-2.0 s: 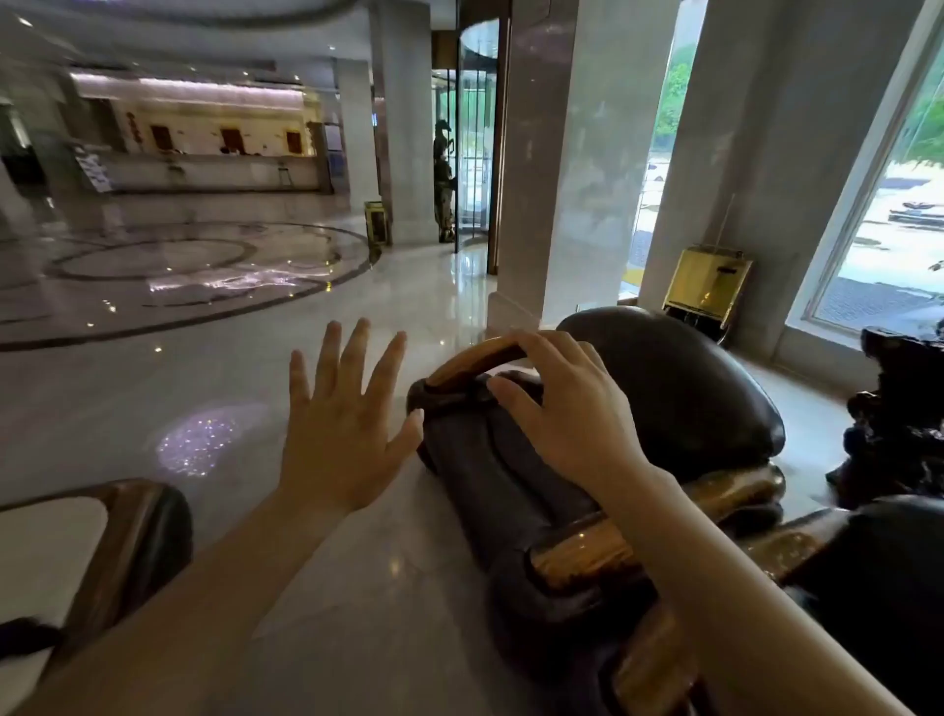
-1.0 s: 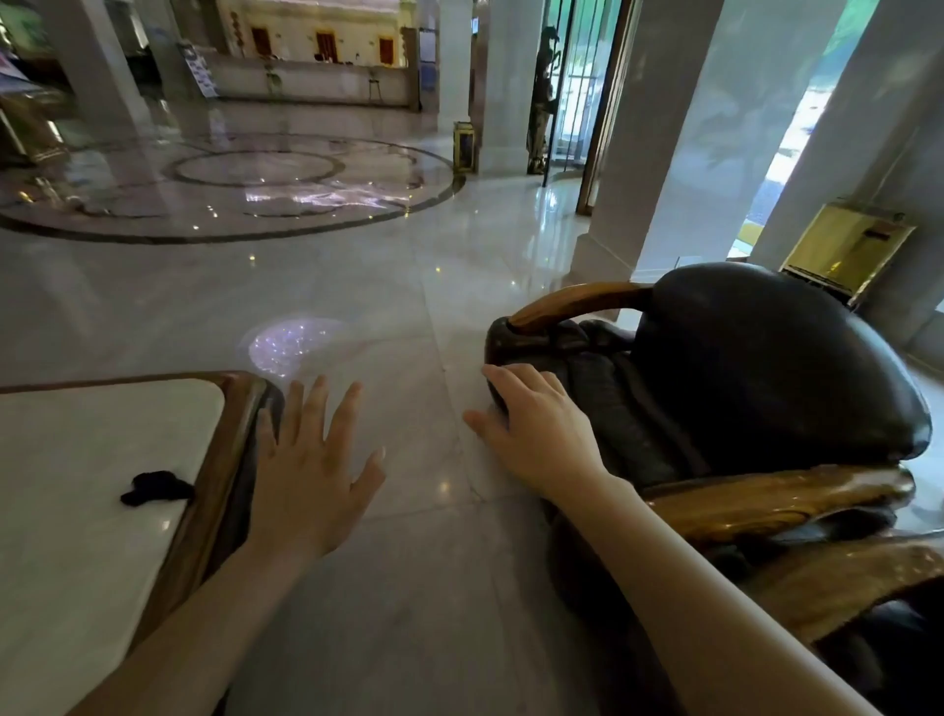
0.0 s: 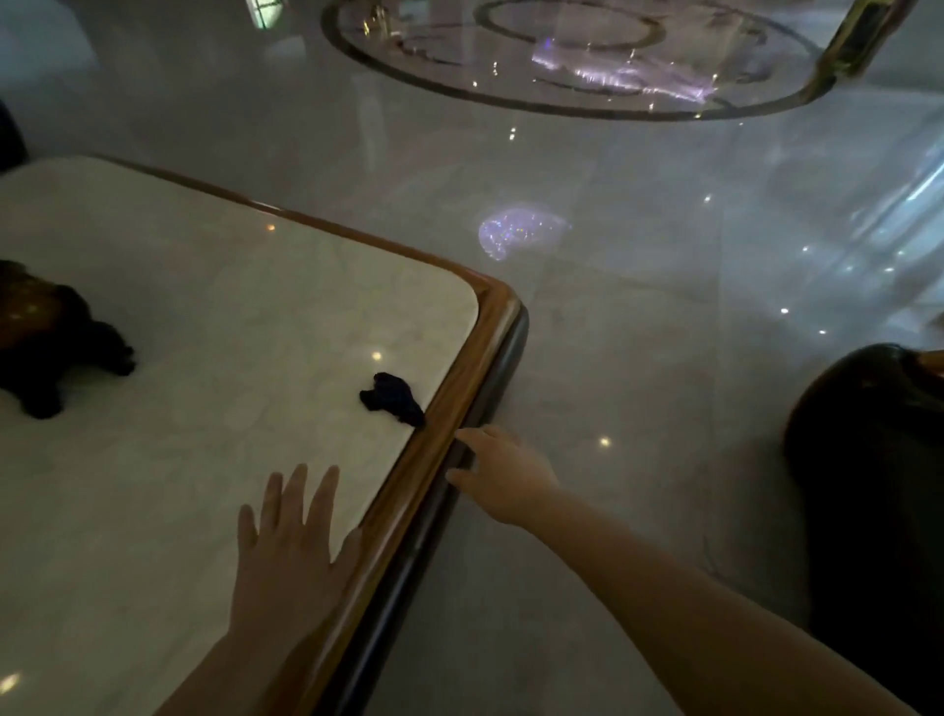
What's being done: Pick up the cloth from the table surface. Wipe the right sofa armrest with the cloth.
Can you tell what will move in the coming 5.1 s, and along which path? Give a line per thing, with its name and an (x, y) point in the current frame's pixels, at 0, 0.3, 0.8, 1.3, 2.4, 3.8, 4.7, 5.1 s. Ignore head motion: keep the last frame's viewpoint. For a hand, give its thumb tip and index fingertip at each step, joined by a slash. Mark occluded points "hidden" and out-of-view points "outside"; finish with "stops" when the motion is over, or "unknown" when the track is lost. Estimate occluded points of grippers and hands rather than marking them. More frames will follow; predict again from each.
dark navy cloth: (392, 397) (392, 397) (391, 398) (430, 383) (936, 551) outside outside outside
left hand: (358, 526)/(330, 482) (350, 468)/(337, 458) (355, 479)/(342, 470) (393, 407)/(378, 409) (778, 497)/(753, 434) outside outside outside
right hand: (446, 466)/(457, 428) (391, 419)/(396, 382) (402, 409)/(394, 393) (439, 387)/(433, 372) outside outside outside outside

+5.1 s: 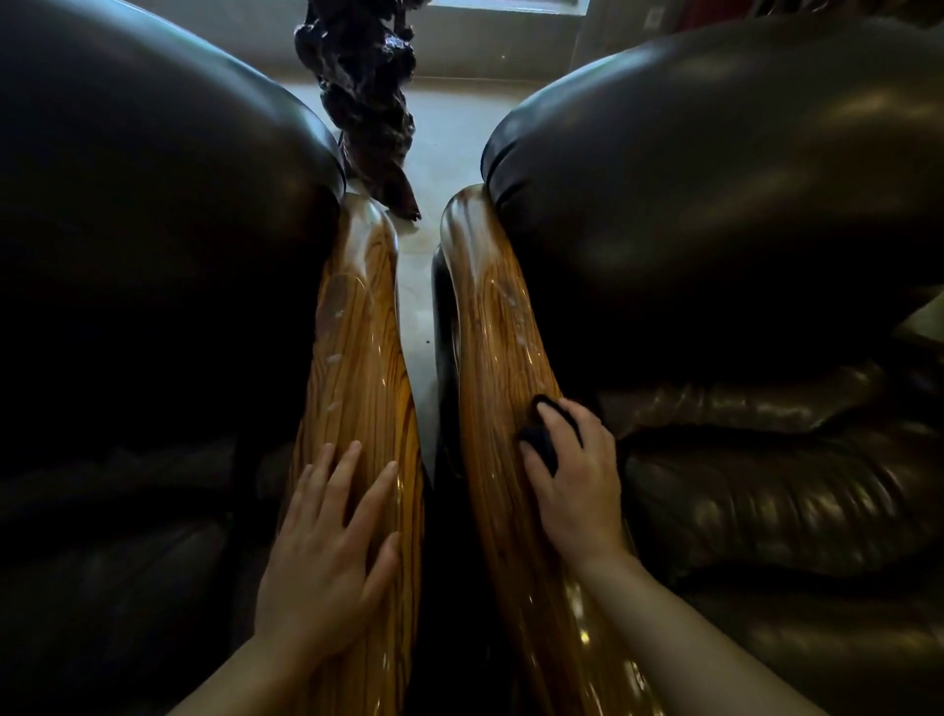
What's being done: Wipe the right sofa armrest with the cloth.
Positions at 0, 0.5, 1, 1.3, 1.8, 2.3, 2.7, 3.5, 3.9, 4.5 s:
dark navy cloth: (543, 433) (532, 431) (534, 435) (533, 371) (510, 361) (499, 375) (499, 343) (520, 330) (497, 328) (498, 313)
left hand: (396, 537)/(388, 464) (395, 536)/(390, 466) (396, 536)/(393, 466) (392, 531)/(374, 460) (392, 520)/(375, 462) (392, 517)/(375, 462) (390, 521)/(375, 462) (392, 521)/(375, 458) (390, 525)/(373, 460) (390, 536)/(374, 462)
right hand: (525, 448)/(543, 405) (502, 461)/(513, 414) (506, 470)/(515, 418) (514, 377)/(537, 343) (483, 379)/(510, 339) (480, 397)/(496, 355) (475, 361)/(494, 327) (519, 290)/(512, 287) (479, 358)/(496, 314) (488, 342)/(492, 309)

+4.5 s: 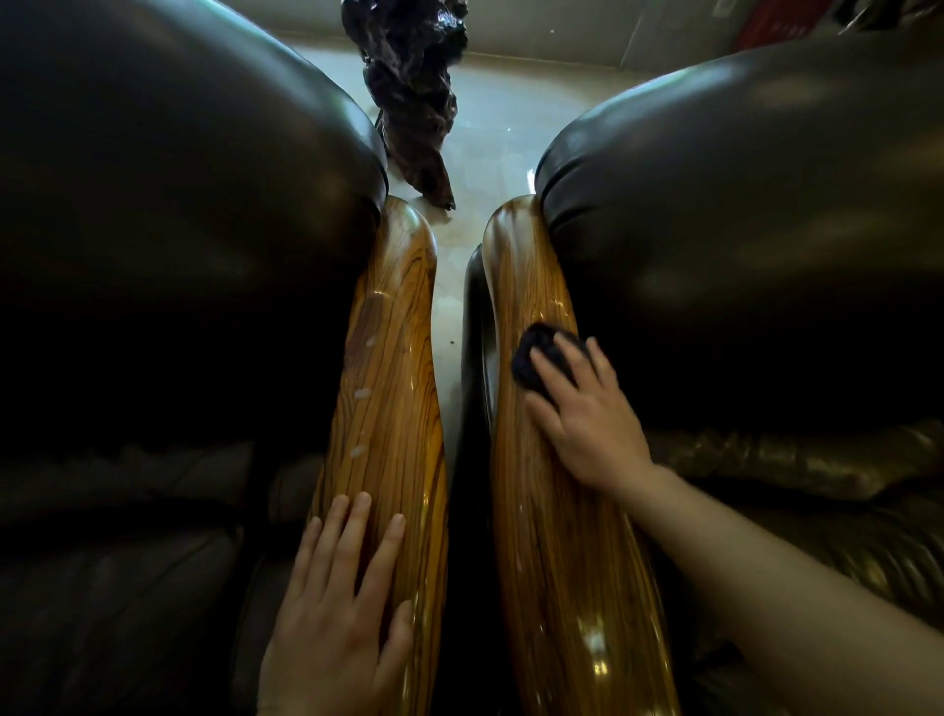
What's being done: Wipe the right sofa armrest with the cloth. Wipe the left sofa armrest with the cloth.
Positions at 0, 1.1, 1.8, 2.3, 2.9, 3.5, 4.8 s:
dark navy cloth: (544, 357) (564, 356) (552, 517) (558, 416) (548, 405) (519, 275) (550, 584)
right hand: (532, 391)/(537, 349) (543, 383)/(553, 352) (526, 578)/(520, 522) (527, 453)/(523, 409) (521, 449)/(514, 408) (492, 307)/(494, 288) (540, 636)/(520, 590)

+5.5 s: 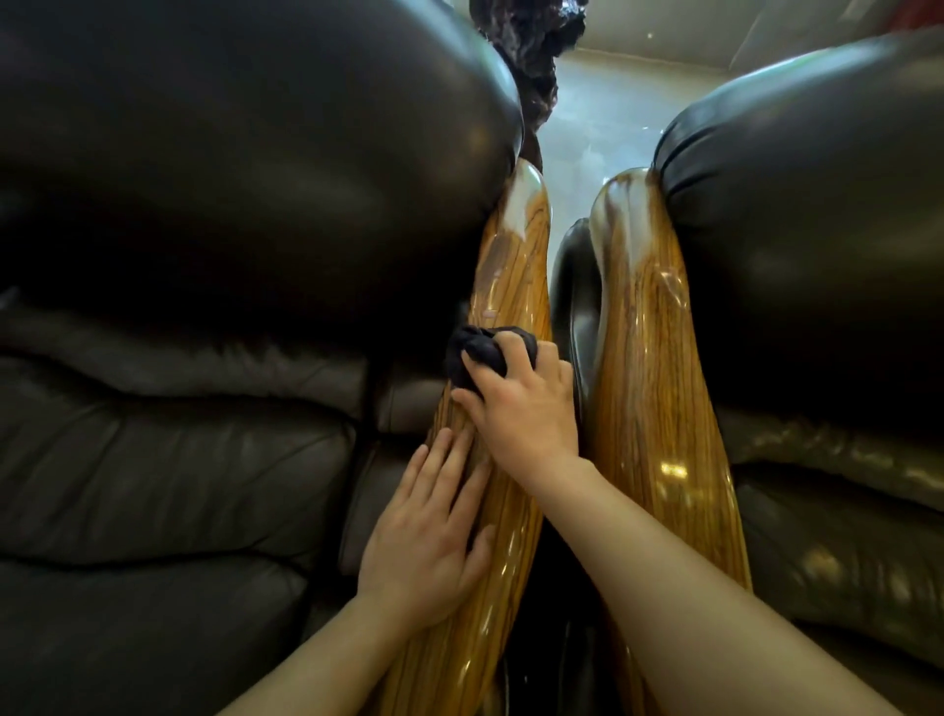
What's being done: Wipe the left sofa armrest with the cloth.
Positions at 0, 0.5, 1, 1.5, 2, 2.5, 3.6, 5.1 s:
dark navy cloth: (488, 353) (529, 348) (500, 382) (513, 376) (489, 350) (479, 342) (507, 305) (492, 294)
left hand: (488, 523)/(482, 450) (486, 525)/(483, 453) (477, 519)/(471, 452) (477, 526)/(472, 456) (474, 525)/(471, 455) (476, 523)/(472, 456) (475, 522)/(474, 454) (513, 419)/(502, 371)
right hand: (463, 383)/(476, 352) (494, 383)/(517, 344) (484, 419)/(488, 386) (488, 417)/(491, 378) (474, 386)/(476, 360) (477, 358)/(464, 311) (491, 318)/(520, 281) (494, 293)/(496, 278)

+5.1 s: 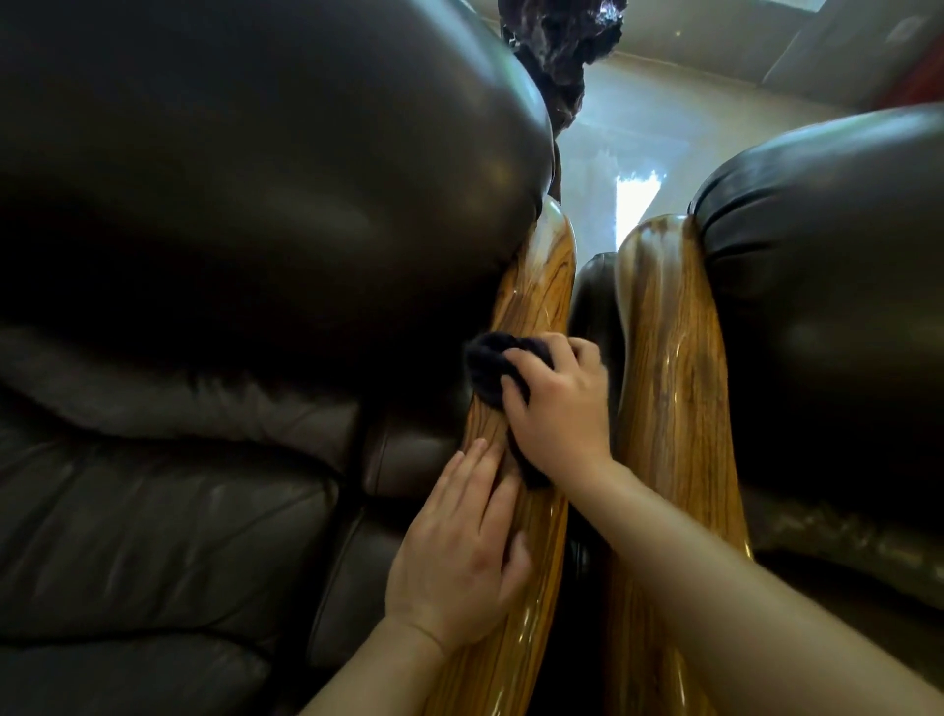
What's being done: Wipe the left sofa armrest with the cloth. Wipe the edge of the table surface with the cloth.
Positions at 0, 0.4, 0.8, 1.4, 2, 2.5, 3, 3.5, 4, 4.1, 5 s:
dark navy cloth: (504, 371) (498, 379) (520, 285) (513, 323) (494, 414) (486, 485) (470, 543) (434, 694) outside outside hidden
left hand: (519, 531)/(510, 466) (517, 535)/(511, 469) (516, 534)/(512, 470) (516, 533)/(510, 472) (471, 660)/(479, 568) outside/(434, 690) outside outside outside outside unknown
right hand: (508, 372)/(511, 350) (484, 372)/(475, 338) (531, 238)/(571, 235) (510, 292)/(537, 261) (477, 422)/(497, 373) (459, 493)/(485, 432) (438, 569)/(449, 498) outside/(411, 645) outside outside unknown

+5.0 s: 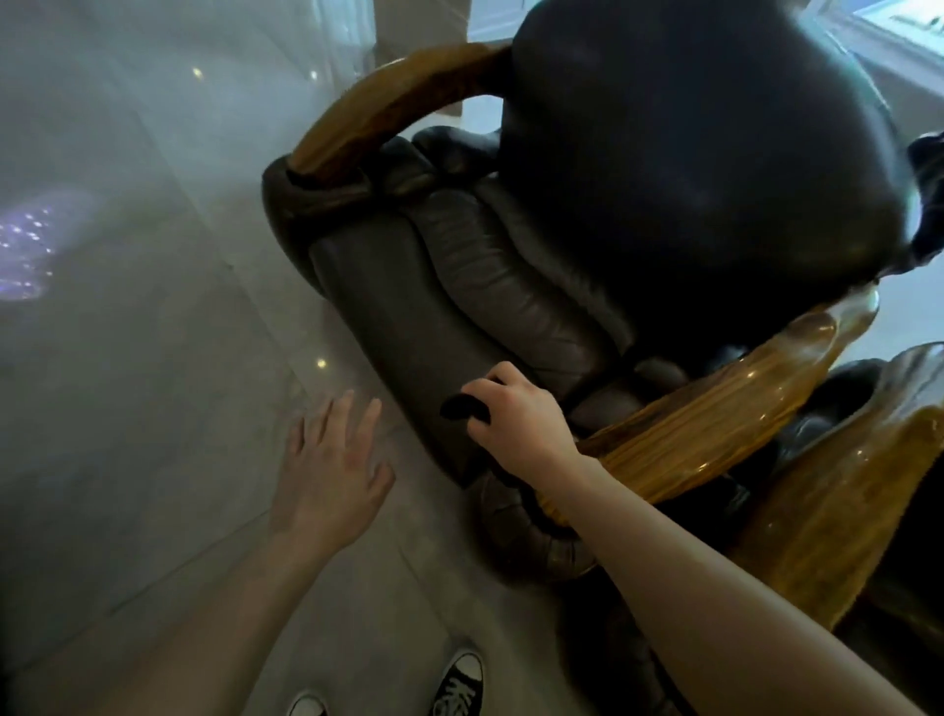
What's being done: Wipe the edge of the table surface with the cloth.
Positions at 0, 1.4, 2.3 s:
dark navy cloth: (466, 407) outside outside
left hand: (388, 457)/(370, 404) outside outside
right hand: (465, 420)/(458, 388) outside outside

